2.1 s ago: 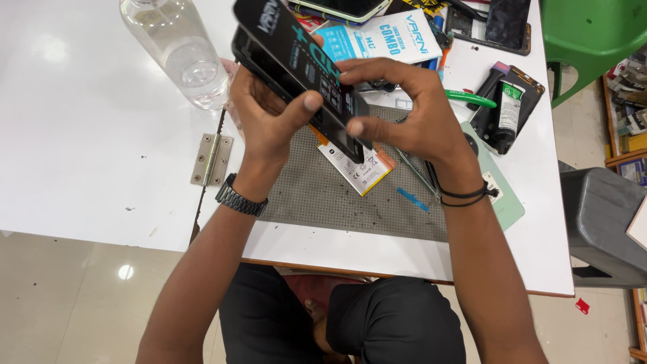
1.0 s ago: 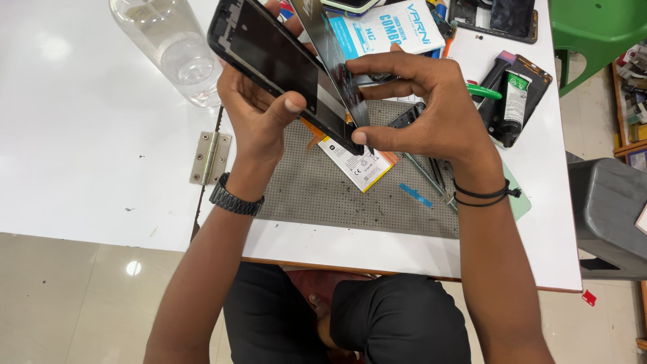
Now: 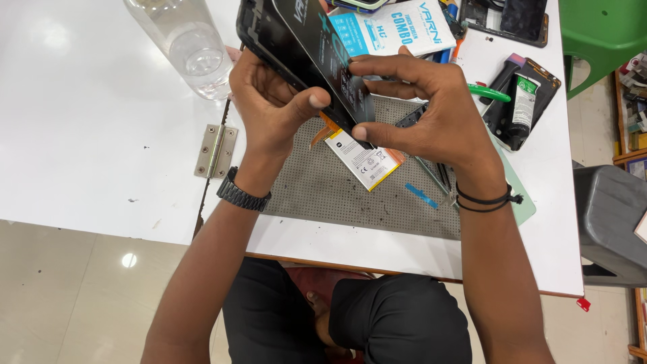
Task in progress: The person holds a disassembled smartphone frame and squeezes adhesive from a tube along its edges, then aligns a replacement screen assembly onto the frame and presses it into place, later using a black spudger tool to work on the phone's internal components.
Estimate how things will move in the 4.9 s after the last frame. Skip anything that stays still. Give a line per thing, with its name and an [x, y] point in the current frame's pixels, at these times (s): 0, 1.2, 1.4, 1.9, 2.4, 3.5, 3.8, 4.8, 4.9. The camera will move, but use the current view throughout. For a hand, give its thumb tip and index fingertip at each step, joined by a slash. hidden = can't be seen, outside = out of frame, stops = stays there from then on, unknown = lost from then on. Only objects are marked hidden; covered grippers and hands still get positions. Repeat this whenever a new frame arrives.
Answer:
disassembled smartphone frame: [295, 73] [301, 80] [301, 80] [290, 77] [277, 77] [325, 57] [326, 54] [286, 49] [286, 49]
black replacement screen with printed film: [323, 55] [311, 60] [311, 61] [298, 61] [282, 59] hidden hidden hidden hidden
left hand: [322, 98]/[298, 42] [329, 105]/[304, 16] [327, 102]/[306, 15] [308, 86]/[297, 14] [275, 71]/[282, 2] [327, 42]/[302, 12] [322, 47]/[301, 23] [268, 48]/[278, 46] [272, 50]/[282, 54]
right hand: [358, 141]/[360, 72] [350, 147]/[349, 87] [347, 147]/[346, 87] [334, 150]/[333, 84] [327, 151]/[321, 76] [403, 65]/[356, 78] [415, 51]/[362, 63] [370, 85]/[366, 74] [369, 83]/[368, 73]

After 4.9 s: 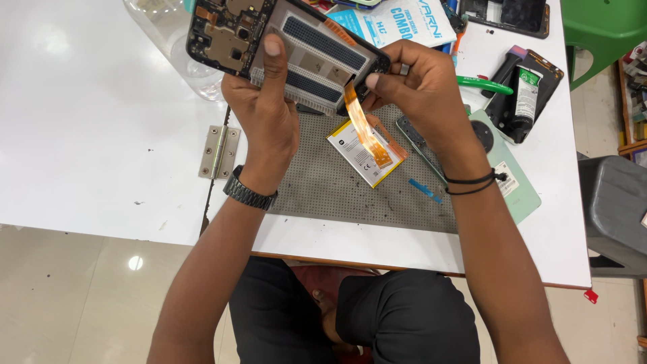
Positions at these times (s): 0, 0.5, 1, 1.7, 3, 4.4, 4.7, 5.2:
disassembled smartphone frame: [287, 49] [279, 48] [277, 49] [279, 52] [273, 50] [292, 71] stops
left hand: [273, 50]/[283, 53] [255, 49]/[265, 38] [256, 51]/[264, 38] [265, 57]/[265, 46] [257, 62]/[262, 53] [241, 40]/[311, 30] [241, 40]/[310, 27] [240, 44]/[322, 38]
right hand: [371, 79]/[369, 70] [379, 69]/[365, 67] [379, 67]/[362, 63] [364, 75]/[361, 60] [366, 77]/[360, 55] [353, 129]/[346, 113] [359, 124]/[351, 113] [530, 3]/[525, 5]

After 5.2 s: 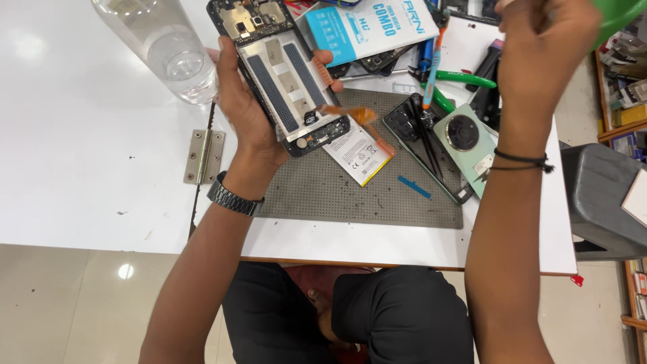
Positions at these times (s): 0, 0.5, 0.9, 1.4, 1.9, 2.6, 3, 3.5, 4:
disassembled smartphone frame: [278, 71] [278, 72] [282, 70] [264, 64] [269, 66] stops
black tweezers (spudger tool): [427, 140] [427, 144] [425, 59] [451, 36] [406, 63] [419, 70] [414, 73] [407, 81] [395, 93]
left hand: [220, 45]/[305, 37] [226, 46]/[311, 42] [230, 47]/[315, 39] [203, 46]/[309, 39] [209, 45]/[304, 36] [215, 48]/[300, 23] [214, 46]/[302, 28] stops
right hand: outside [415, 130]/[438, 120] [414, 79]/[424, 76] [445, 28]/[444, 27] [389, 80]/[395, 68] [393, 90]/[397, 77] [386, 95]/[387, 83] [385, 99]/[385, 88] [382, 106]/[386, 96]

